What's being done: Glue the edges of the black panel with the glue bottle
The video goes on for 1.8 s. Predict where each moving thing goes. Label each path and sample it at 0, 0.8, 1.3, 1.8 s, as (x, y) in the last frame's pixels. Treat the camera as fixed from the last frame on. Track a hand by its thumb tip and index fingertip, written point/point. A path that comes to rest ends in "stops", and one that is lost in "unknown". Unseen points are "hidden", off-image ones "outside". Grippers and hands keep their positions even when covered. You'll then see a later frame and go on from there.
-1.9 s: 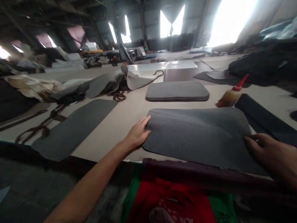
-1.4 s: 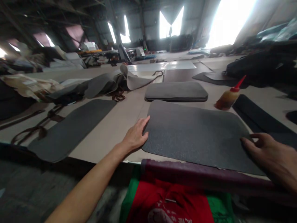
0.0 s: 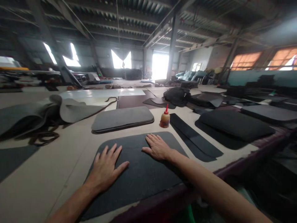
grey panel with black backing: (135, 168) (142, 166) (144, 171) (120, 125)
right hand: (141, 149)/(144, 137) (171, 186)/(166, 160) (192, 176)/(174, 168) (149, 99)/(150, 102)

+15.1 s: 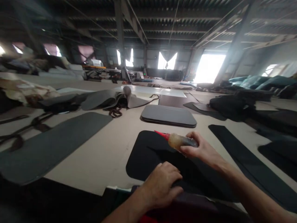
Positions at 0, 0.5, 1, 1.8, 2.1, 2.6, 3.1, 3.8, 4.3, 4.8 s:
glue bottle with red nozzle: (179, 141) (174, 142) (161, 153) (152, 157) (152, 159) (152, 158) (151, 157) (151, 150) (151, 147) (151, 147)
right hand: (181, 147)/(185, 140) (178, 140)/(180, 140) (165, 161)/(167, 143) (156, 161)/(157, 150) (156, 162)/(155, 153) (154, 159)/(155, 152) (154, 158)/(154, 151) (154, 151)/(154, 145) (154, 149)/(153, 143) (154, 148)/(153, 141)

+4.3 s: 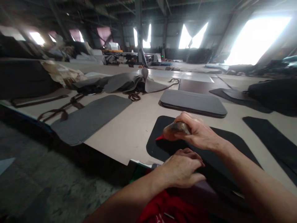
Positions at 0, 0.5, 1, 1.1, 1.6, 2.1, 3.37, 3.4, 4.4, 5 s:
glue bottle with red nozzle: (174, 131) (175, 131) (174, 130) (174, 130) (174, 122) (175, 115) (249, 126) (251, 127) outside outside
left hand: (208, 181)/(205, 168) (208, 181)/(205, 169) (208, 180)/(205, 168) (208, 181)/(205, 169) (207, 180)/(205, 168) (208, 182)/(206, 169) (200, 174)/(207, 168) (200, 174)/(206, 168) (201, 171)/(204, 166) (205, 173)/(201, 162)
right hand: (177, 134)/(177, 127) (177, 133)/(176, 125) (176, 132)/(176, 125) (176, 133)/(176, 125) (177, 125)/(176, 118) (177, 115)/(178, 110) (252, 127)/(254, 120) (256, 129)/(258, 121) outside outside

